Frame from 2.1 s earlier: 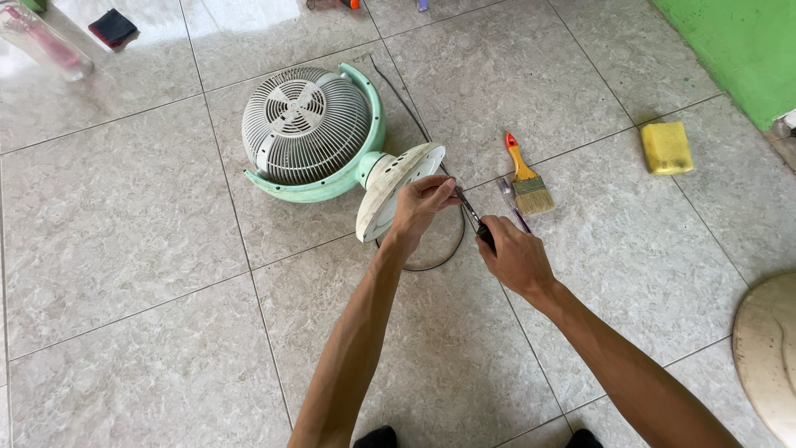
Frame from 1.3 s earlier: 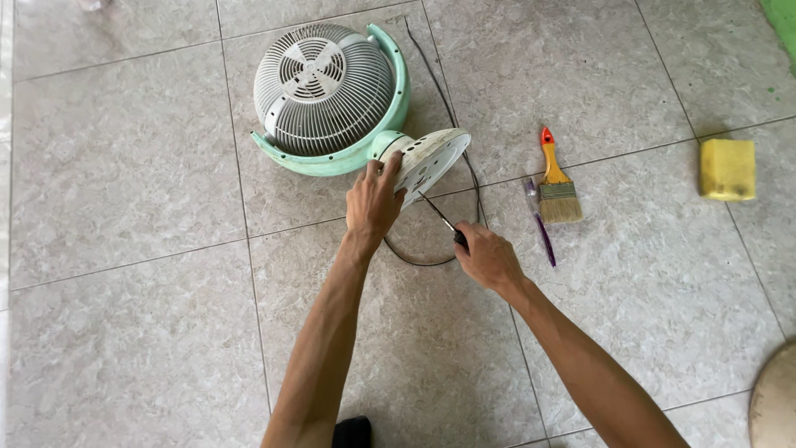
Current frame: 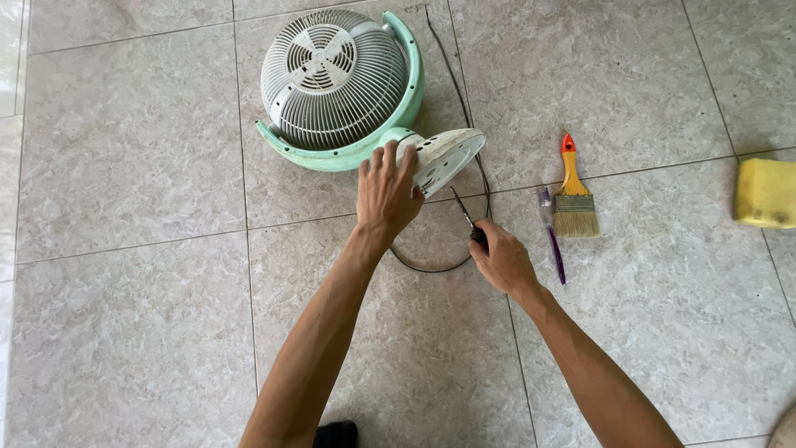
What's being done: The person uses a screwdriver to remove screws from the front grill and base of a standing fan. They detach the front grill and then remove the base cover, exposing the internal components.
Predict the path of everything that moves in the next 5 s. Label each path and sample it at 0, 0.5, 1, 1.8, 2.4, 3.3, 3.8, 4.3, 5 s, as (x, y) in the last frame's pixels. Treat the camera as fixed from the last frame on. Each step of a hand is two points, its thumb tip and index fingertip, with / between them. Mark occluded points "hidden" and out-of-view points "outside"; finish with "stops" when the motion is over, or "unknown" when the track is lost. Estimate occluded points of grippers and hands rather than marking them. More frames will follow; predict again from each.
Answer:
mint green and white fan: (363, 115) (371, 111) (368, 113) (340, 118) (308, 137) (287, 114) (269, 125) (259, 153) (270, 150)
black-handled screwdriver: (475, 230) (463, 205) (453, 203) (460, 215) (402, 213) (356, 188) (350, 191) (402, 140) (423, 150)
left hand: (415, 191)/(411, 149) (448, 169)/(424, 142) (442, 174)/(417, 150) (388, 192)/(368, 170) (359, 208)/(347, 182) (330, 194)/(305, 168) (320, 197)/(303, 165) (288, 192)/(269, 167) (242, 137)/(241, 83)
right hand: (469, 243)/(476, 231) (441, 199)/(444, 198) (434, 195)/(436, 197) (439, 210)/(443, 212) (386, 222)/(397, 214) (352, 197)/(360, 181) (343, 202)/(354, 182) (376, 141)/(386, 143) (400, 134)/(405, 142)

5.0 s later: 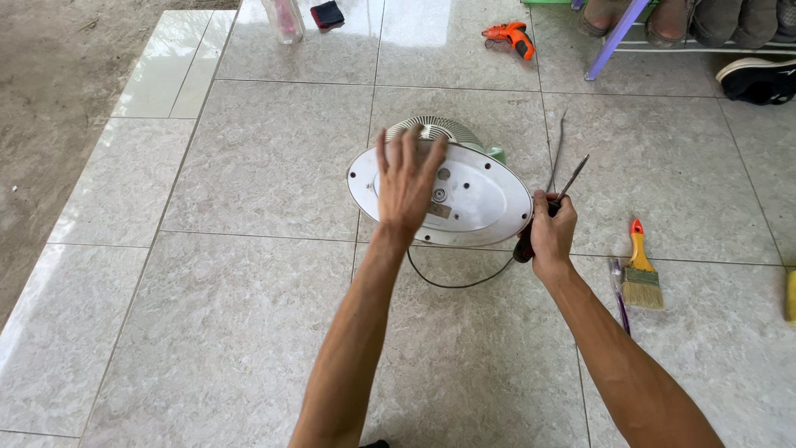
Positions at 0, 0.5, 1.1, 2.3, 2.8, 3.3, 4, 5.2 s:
mint green and white fan: (439, 184) (431, 171) (441, 158) (431, 160) (433, 168) (428, 165) (433, 167) (438, 159)
black-handled screwdriver: (552, 208) (543, 193) (545, 196) (476, 185) (483, 187) (493, 194) (485, 198) (470, 255)
left hand: (424, 170)/(443, 134) (439, 247)/(463, 152) (454, 223)/(471, 141) (440, 220)/(420, 203) (438, 199)/(404, 173) (419, 187)/(402, 188) (432, 188)/(403, 185) (432, 238)/(404, 237)
right hand: (538, 192)/(536, 200) (532, 175)/(527, 184) (535, 178)/(529, 184) (454, 182)/(460, 184) (460, 184)/(464, 187) (470, 193)/(479, 193) (464, 203)/(479, 199) (461, 264)/(467, 252)

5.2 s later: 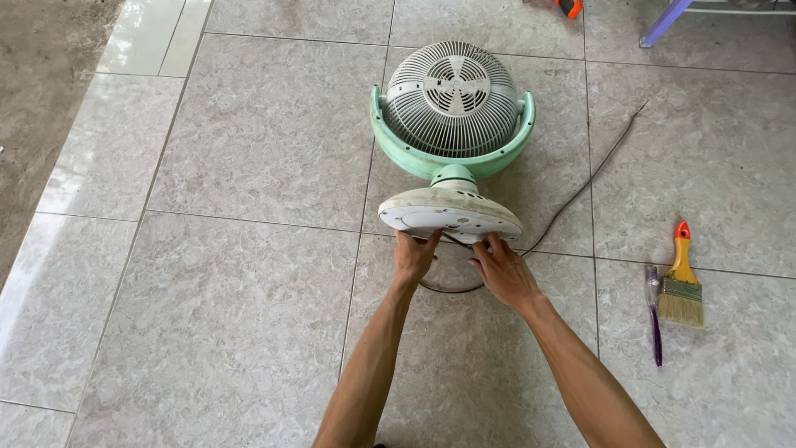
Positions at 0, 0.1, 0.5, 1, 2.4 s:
black-handled screwdriver: (483, 253) (484, 255) (488, 259) (478, 271) (478, 271)
left hand: (440, 230)/(409, 226) (436, 232)/(408, 229) (428, 254)/(413, 244) (437, 226)/(427, 190) (450, 243)/(424, 189)
right hand: (471, 262)/(479, 249) (472, 266)/(477, 253) (481, 264)/(481, 248) (465, 245)/(492, 198) (464, 235)/(496, 190)

